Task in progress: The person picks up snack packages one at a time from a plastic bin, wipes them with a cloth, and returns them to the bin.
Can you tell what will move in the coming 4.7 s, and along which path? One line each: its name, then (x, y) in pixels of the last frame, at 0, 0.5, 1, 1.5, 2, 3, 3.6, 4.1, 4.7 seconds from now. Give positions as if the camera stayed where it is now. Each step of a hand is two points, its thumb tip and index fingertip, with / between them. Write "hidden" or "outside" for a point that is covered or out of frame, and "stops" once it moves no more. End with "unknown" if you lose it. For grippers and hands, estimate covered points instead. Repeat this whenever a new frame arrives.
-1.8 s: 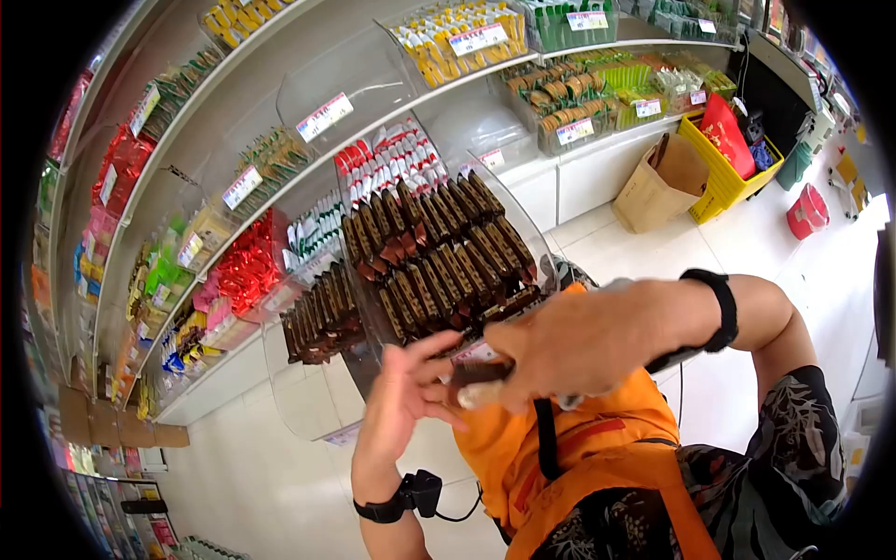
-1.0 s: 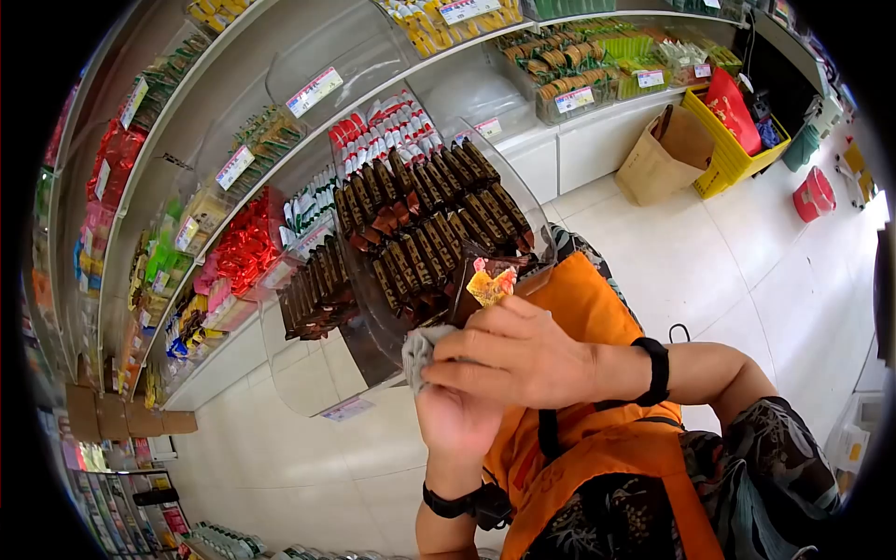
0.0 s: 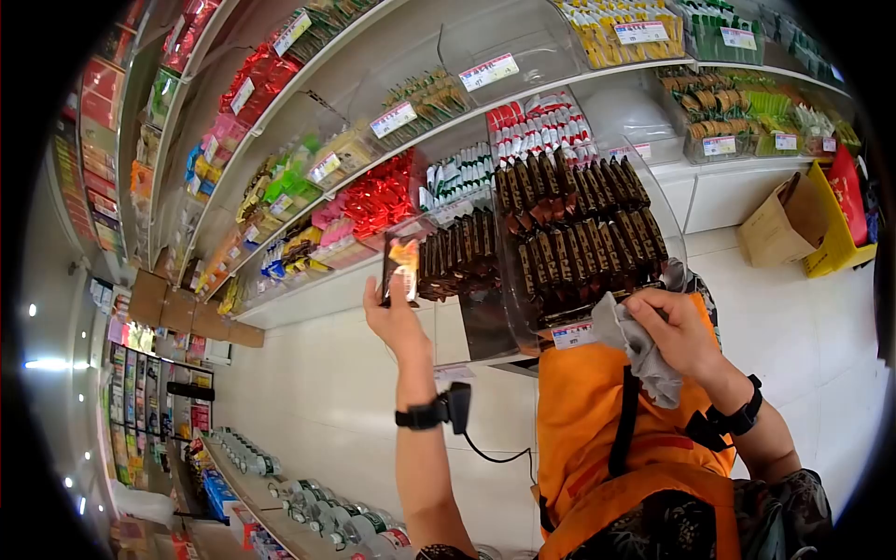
gray cleaning cloth: (637, 350) (646, 352) (659, 341) (659, 340) (669, 338) (684, 333) (741, 320) (735, 325) (658, 282)
brown snack package: (400, 270) (387, 252) (400, 259) (398, 256) (411, 258) hidden hidden (406, 270) (406, 270)
brown snack package: hidden hidden hidden hidden hidden hidden (627, 221) (619, 239) (630, 269)
left hand: (397, 279)/(377, 276) (394, 267)/(382, 259) (398, 267)/(381, 258) (400, 264)/(391, 253) (414, 284)/(408, 263) (555, 181)/(538, 172) (591, 190)/(581, 190) (615, 274)/(627, 233) (596, 272)/(622, 268)
right hand: (630, 307)/(625, 316) (645, 313)/(639, 318) (657, 303)/(653, 308) (657, 302)/(651, 307) (666, 301)/(657, 306) (701, 283)/(681, 286) (750, 279)/(730, 267) (750, 292)/(734, 277) (682, 314)/(679, 281)

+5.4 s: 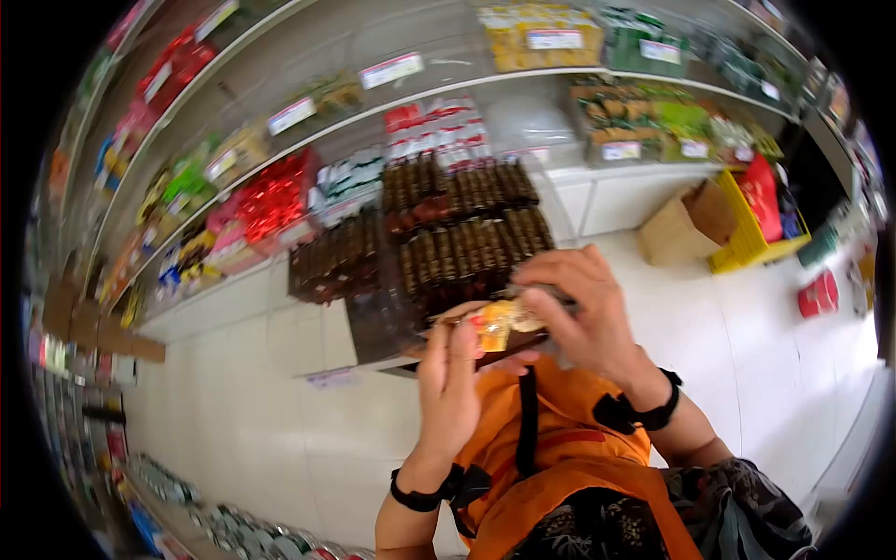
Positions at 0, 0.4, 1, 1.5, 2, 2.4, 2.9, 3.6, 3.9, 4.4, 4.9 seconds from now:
gray cleaning cloth: (549, 298) (521, 379) (484, 369) (540, 337) (562, 330) (571, 332) (529, 339) (546, 335) (551, 333) (559, 321) (589, 314)
brown snack package: (490, 329) (469, 311) (428, 300) (365, 308) (366, 306) (366, 305) (367, 303) (323, 315) (317, 312) (321, 315) (332, 315)
left hand: (463, 321)/(490, 306) (428, 324)/(435, 303) (431, 323)/(444, 327) (371, 315)/(363, 312) (411, 340)/(410, 322) (404, 319)/(404, 293) (368, 328)/(365, 315) (338, 338)/(325, 349) (331, 334)/(321, 336) (325, 328)/(320, 327) (399, 197)/(395, 197)
right hand: (529, 299)/(528, 278) (506, 297)/(506, 306) (460, 313)/(471, 317) (537, 278)/(539, 288) (563, 280)/(565, 291) (564, 288)/(564, 293) (519, 325)/(519, 312) (534, 320)/(532, 308) (536, 318)/(536, 307) (547, 315)/(549, 308) (577, 298)/(573, 290)

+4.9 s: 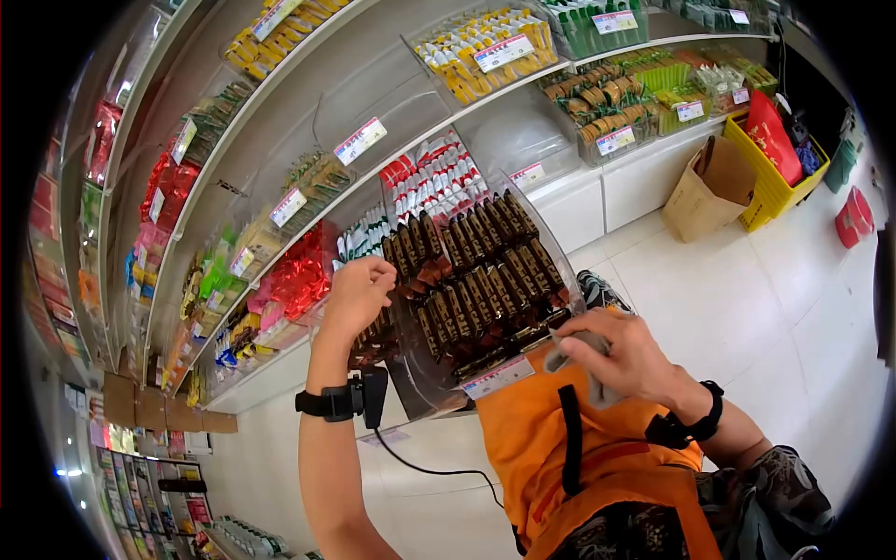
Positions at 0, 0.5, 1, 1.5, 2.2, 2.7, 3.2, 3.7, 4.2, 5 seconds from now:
gray cleaning cloth: (585, 358) (600, 357) (604, 372) (597, 398) (489, 351) (577, 363) (560, 372) (596, 357) (603, 356) (595, 357)
brown snack package: hidden (449, 221) (557, 325) (538, 382) (541, 333) (540, 365) (343, 372) (370, 374) (367, 382) (380, 392)
left hand: (393, 276)/(391, 275) (462, 251)/(447, 258) (557, 394)/(553, 405) (545, 371)/(520, 320) (497, 381)/(501, 357) (505, 391)/(490, 349) (360, 379)/(332, 360) (369, 384)/(356, 373) (373, 397)/(357, 375) (358, 378)/(351, 362)
right hand: (567, 348)/(567, 336) (584, 332)/(581, 323) (571, 318)/(561, 317) (562, 357)/(549, 359) (503, 390)/(494, 376) (566, 280)/(522, 294) (562, 327)/(539, 335) (608, 303)/(580, 321) (616, 306)/(588, 323) (604, 310)/(579, 328)

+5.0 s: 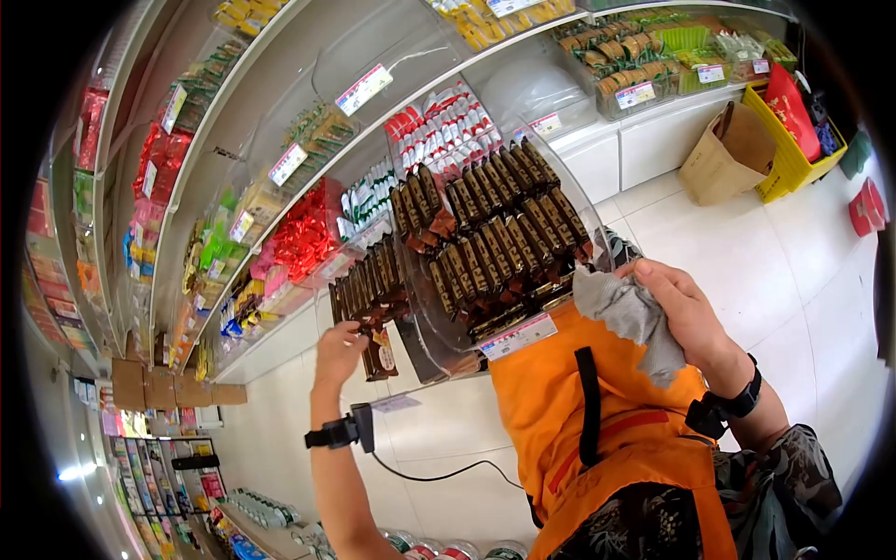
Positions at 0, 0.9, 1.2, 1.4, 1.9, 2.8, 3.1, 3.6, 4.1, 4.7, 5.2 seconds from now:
gray cleaning cloth: (630, 316) (662, 283) (644, 271) (630, 317) (557, 360) (602, 375) (619, 355) (629, 350) (630, 346) (642, 337) (644, 335)
brown snack package: hidden (495, 174) (596, 302) (577, 317) (562, 319) (373, 327) (377, 355) (379, 332) (398, 355) (388, 335) (386, 333)
left hand: (366, 341)/(358, 324) (472, 203)/(462, 188) (541, 293)/(554, 258) (533, 298)/(543, 260) (531, 301)/(553, 277) (334, 308)/(350, 293) (366, 330)/(369, 334) (386, 339)/(368, 323) (395, 377)/(406, 358) (399, 360)/(404, 358) (396, 358)/(394, 357)
right hand: (642, 265)/(612, 284) (678, 228)/(643, 239) (663, 224)/(624, 218) (618, 274)/(590, 251) (577, 384)/(570, 368) (593, 314)/(575, 350) (620, 295)/(596, 328) (631, 293)/(606, 323) (630, 296)/(605, 325) (643, 289)/(619, 315) (645, 287)/(622, 313)

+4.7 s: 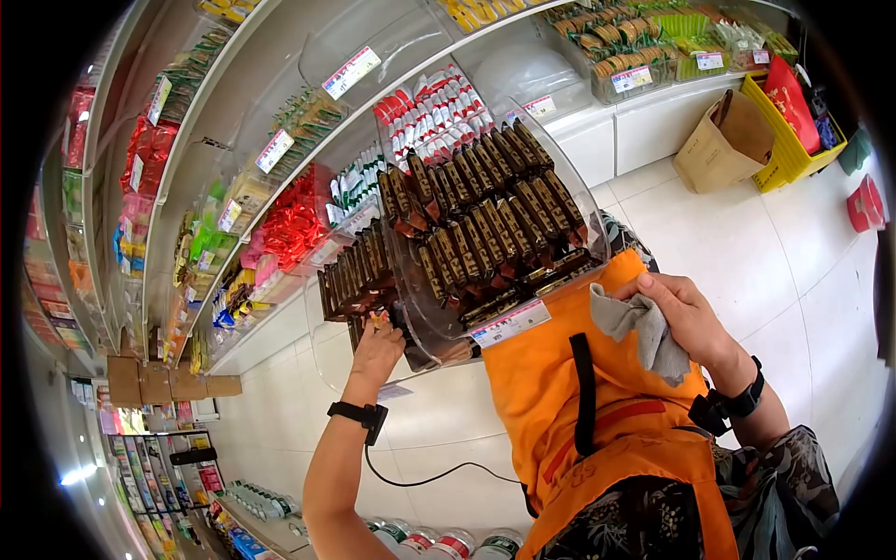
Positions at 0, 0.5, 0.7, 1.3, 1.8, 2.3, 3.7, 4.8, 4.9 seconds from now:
gray cleaning cloth: (640, 326) (641, 323) (642, 323) (634, 333) (668, 323) (640, 303) (591, 344) (617, 327) (621, 327)
brown snack package: (378, 322) (376, 320) (370, 321) (378, 340) stops
brown snack package: hidden hidden hidden hidden (448, 159) (580, 283) (330, 306) (385, 328) (382, 326)
left hand: (390, 348)/(395, 345) (386, 346)/(385, 344) (383, 353)/(388, 349) (370, 243)/(370, 243) (442, 186)/(427, 177) (509, 277)/(523, 234) (329, 294)/(318, 280) (393, 358)/(399, 343) (388, 363)/(396, 350)
right hand: (642, 275)/(615, 302) (643, 273)/(619, 300) (644, 273)/(619, 300) (632, 282)/(607, 308) (672, 264)/(638, 290) (644, 247)/(610, 234) (590, 307)/(583, 335) (625, 289)/(613, 317) (627, 290)/(615, 319)

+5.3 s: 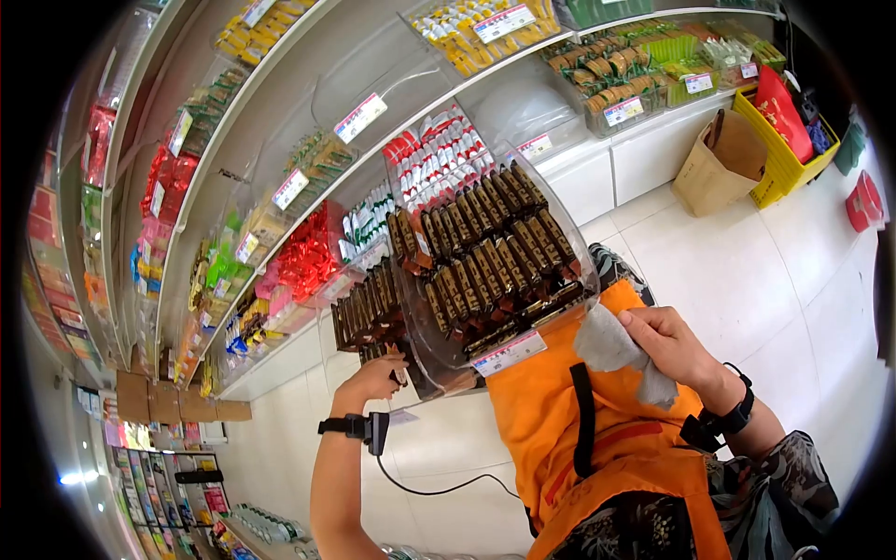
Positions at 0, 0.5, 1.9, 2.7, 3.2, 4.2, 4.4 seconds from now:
gray cleaning cloth: (620, 351) (621, 351) (590, 355) (546, 325) (552, 383) (614, 359) (615, 357)
brown snack package: hidden (410, 227) (532, 341) (567, 368) (437, 350) (400, 365) (400, 359)
left hand: (393, 387)/(405, 368) (419, 244)/(401, 248) (482, 322)/(511, 291) (541, 350)/(558, 336) (415, 359)/(423, 343) (397, 360)/(380, 351) (406, 375)/(402, 362)
right hand: (623, 314)/(618, 346) (627, 316)/(622, 349) (576, 334)/(567, 312) (554, 300)/(551, 297) (555, 340)/(545, 352) (622, 317)/(606, 332) (621, 315)/(607, 333)

